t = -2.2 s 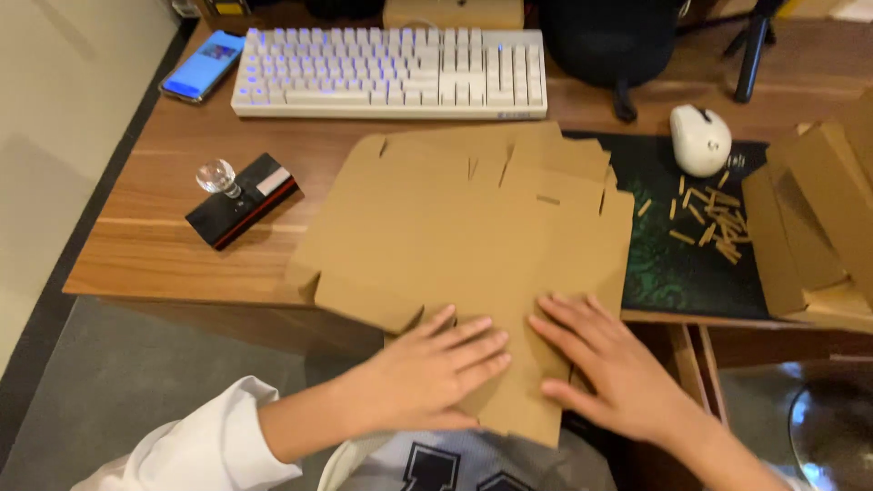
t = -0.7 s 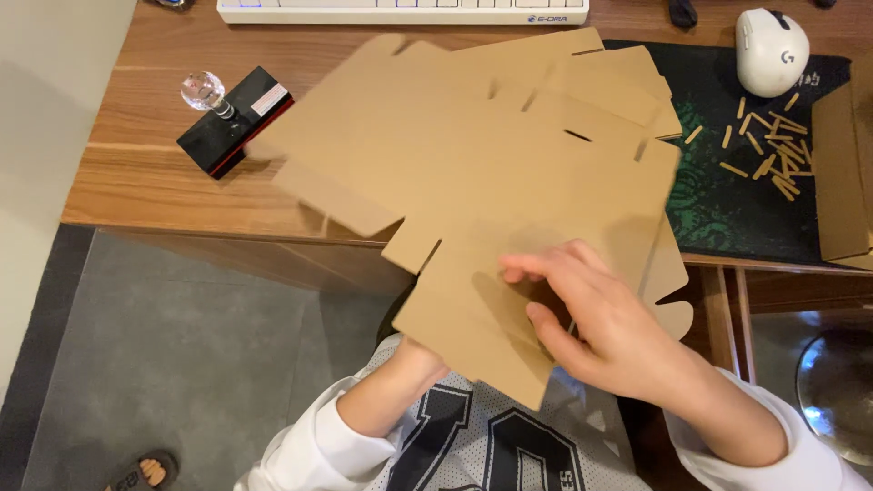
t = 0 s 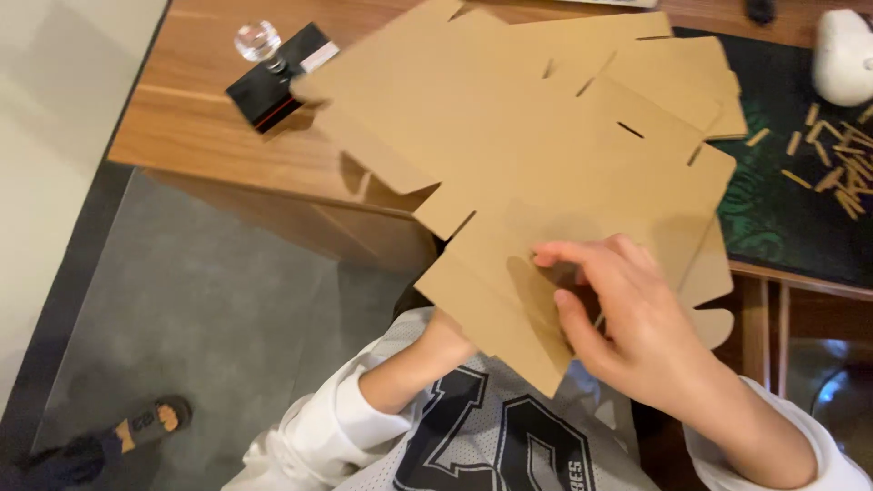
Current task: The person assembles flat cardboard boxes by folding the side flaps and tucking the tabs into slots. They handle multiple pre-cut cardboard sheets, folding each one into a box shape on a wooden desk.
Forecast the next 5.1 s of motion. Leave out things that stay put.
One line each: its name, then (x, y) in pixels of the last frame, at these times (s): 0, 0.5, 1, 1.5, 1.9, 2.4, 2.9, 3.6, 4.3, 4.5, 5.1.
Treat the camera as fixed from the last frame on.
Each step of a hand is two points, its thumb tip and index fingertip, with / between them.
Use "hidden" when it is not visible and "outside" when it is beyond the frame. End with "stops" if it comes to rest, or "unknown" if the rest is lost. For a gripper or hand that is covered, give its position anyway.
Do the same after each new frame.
flat die-cut brown cardboard box sheet: (525, 170) (538, 154) (553, 155) (553, 155) (553, 155) (547, 159) (530, 130) (547, 200) (526, 140) (534, 110) (550, 195)
left hand: (542, 304)/(544, 245) (503, 292)/(508, 230) (535, 249)/(542, 186) (574, 217)/(585, 164) (406, 142)/(371, 82) (390, 179)/(380, 132) (388, 46)/(394, 15) (477, 100)/(439, 25) (401, 63)/outside (369, 86)/outside (516, 142)/(528, 73)
right hand: (564, 291)/(540, 253) (578, 287)/(565, 249) (552, 294)/(552, 232) (809, 147)/(810, 130) (771, 154)/(776, 161) (718, 195)/(759, 144) (616, 35)/(647, 43) (627, 114)/(634, 72) (734, 80)/(773, 46) (766, 116)/(800, 82) (706, 130)/(717, 131)

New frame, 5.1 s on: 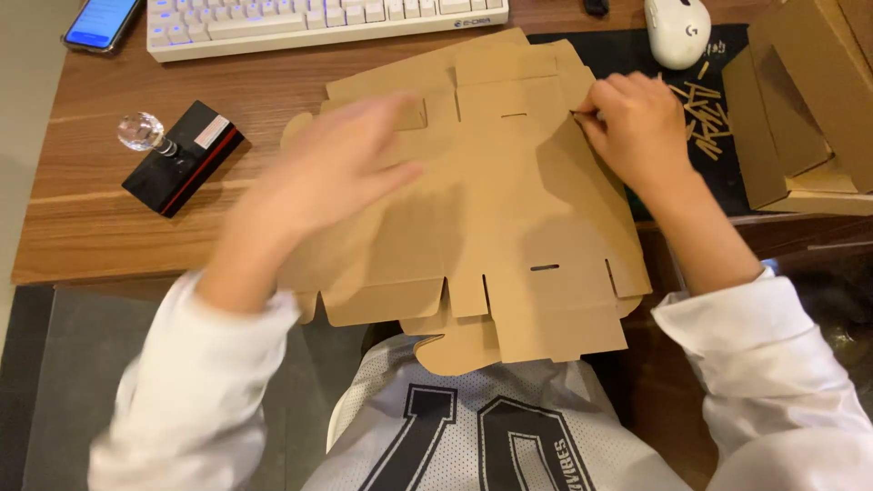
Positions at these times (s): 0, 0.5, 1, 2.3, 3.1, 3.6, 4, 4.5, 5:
flat die-cut brown cardboard box sheet: (471, 205) (479, 203) (479, 207) (477, 154) (495, 222) (491, 239) (496, 232) stops
left hand: (417, 168)/(412, 104) (440, 133)/(442, 97) (443, 131)/(446, 94) outside (360, 174)/(355, 159) (389, 165)/(349, 151) (499, 195)/(476, 110) (573, 220)/(556, 149) (571, 219)/(567, 145)
right hand: (586, 116)/(594, 114) (594, 109)/(583, 103) (577, 90)/(566, 39) (714, 76)/(663, 69) (599, 94)/(605, 75) (586, 114)/(594, 89) (583, 132)/(605, 92) (567, 112)/(589, 74) (552, 124)/(555, 76)

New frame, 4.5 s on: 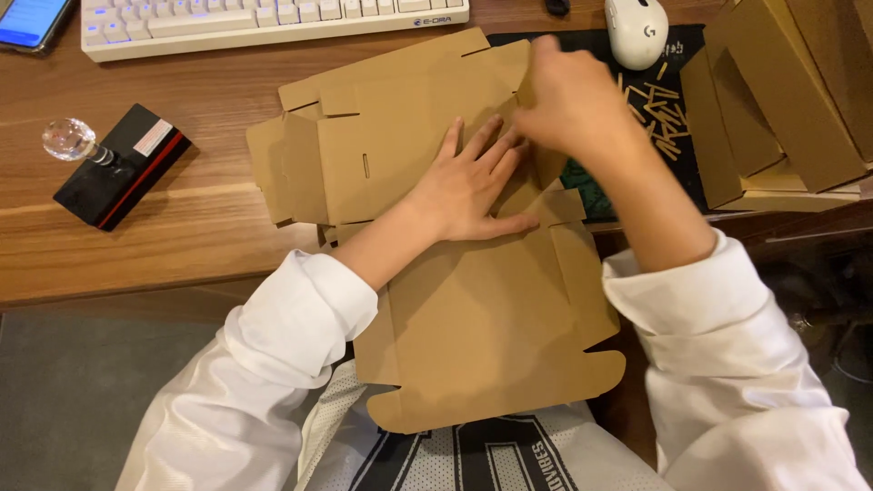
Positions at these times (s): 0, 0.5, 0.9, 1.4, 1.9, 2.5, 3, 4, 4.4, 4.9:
flat die-cut brown cardboard box sheet: (464, 239) (462, 234) (465, 229) (465, 239) (466, 243) (469, 247) (468, 251) (455, 235) (450, 224) (469, 211)
left hand: (536, 223)/(518, 151) (534, 221)/(529, 146) (421, 142)/(395, 66) (412, 151)/(408, 62) (408, 152)/(406, 76) (408, 137)/(407, 87) (403, 110)/(409, 83) (356, 103)/(348, 82) (325, 80)/(304, 28) (225, 224)/(215, 195)
right hand: (527, 112)/(548, 74) (513, 125)/(515, 77) (577, 152)/(604, 79) (495, 154)/(467, 56) (494, 155)/(465, 62) (471, 101)/(467, 75) (483, 103)/(482, 73) (514, 92)/(504, 54) (545, 93)/(540, 76) (622, 158)/(610, 126)

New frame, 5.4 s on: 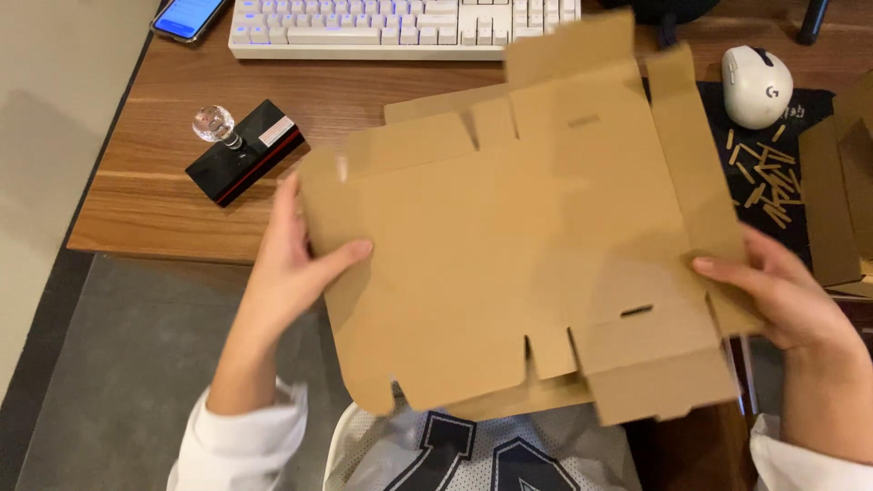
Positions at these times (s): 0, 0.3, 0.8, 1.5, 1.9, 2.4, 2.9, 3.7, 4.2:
flat die-cut brown cardboard box sheet: (525, 232) (532, 232) (522, 228) (587, 185) (550, 179) (521, 217) (510, 212) (486, 207) (515, 198)
stack of flat cardboard box blanks: (525, 245) (525, 245) (525, 245) (525, 245) (525, 245) (525, 245) (513, 236) (491, 222) (510, 217)
left hand: (367, 243)/(318, 163) (375, 195)/(335, 116) (388, 181)/(378, 105) (333, 122)/(295, 80) (376, 277)/(348, 206) (377, 267)/(353, 224) (428, 373)/(424, 358) (400, 328)/(382, 312) (400, 318)/(381, 294)
right hand: (699, 269)/(690, 237) (690, 254)/(678, 235) (655, 270)/(672, 252) (712, 273)/(711, 234) (527, 357)/(533, 321) (631, 342)/(629, 333) (591, 361)/(607, 344) (587, 327)/(629, 319) (652, 297)/(665, 304)

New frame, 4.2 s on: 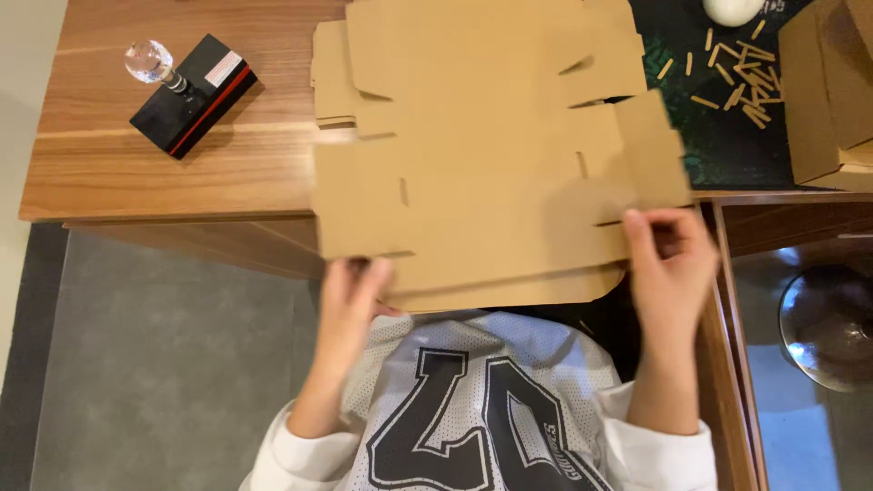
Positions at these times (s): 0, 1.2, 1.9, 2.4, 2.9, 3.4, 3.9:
left hand: (380, 259)/(360, 238) (373, 221)/(325, 169) (366, 158)/(345, 148) (390, 147)/(405, 134) (379, 166)/(396, 121) (408, 154)/(403, 123) (406, 135)/(404, 95)
right hand: (633, 214)/(645, 221) (633, 152)/(679, 110) (630, 114)/(631, 110) (606, 125)/(581, 115) (593, 137)/(575, 99) (573, 127)/(564, 68) (561, 80)/(558, 55)

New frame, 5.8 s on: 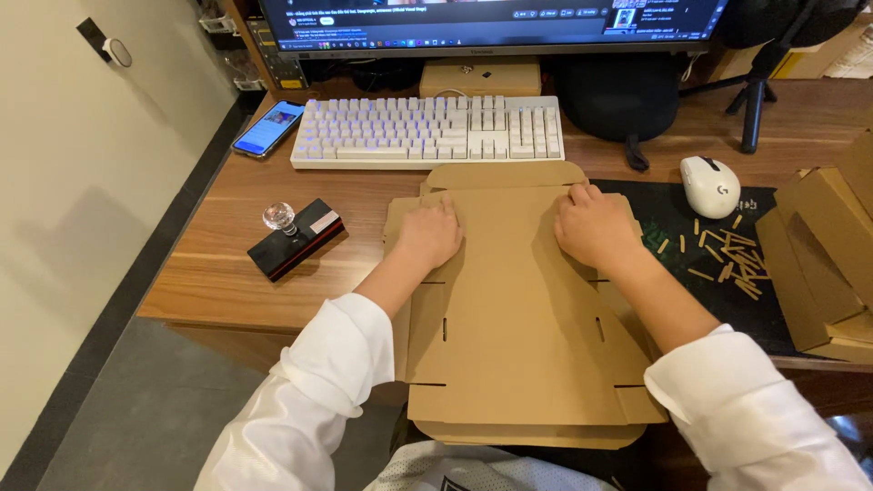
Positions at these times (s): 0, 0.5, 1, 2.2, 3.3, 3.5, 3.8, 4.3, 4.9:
left hand: (455, 228)/(443, 197) (452, 219)/(443, 185) (461, 223)/(441, 180) (470, 225)/(448, 200) (459, 272)/(440, 263) (466, 298)/(444, 254) (470, 302)/(440, 270) (468, 404)/(448, 284) (466, 407)/(442, 310)
right hand: (560, 218)/(567, 206) (551, 207)/(558, 179) (544, 197)/(562, 172) (556, 209)/(566, 193) (577, 304)/(578, 257) (580, 306)/(584, 265) (583, 304)/(595, 286) (601, 384)/(601, 303) (605, 421)/(611, 340)

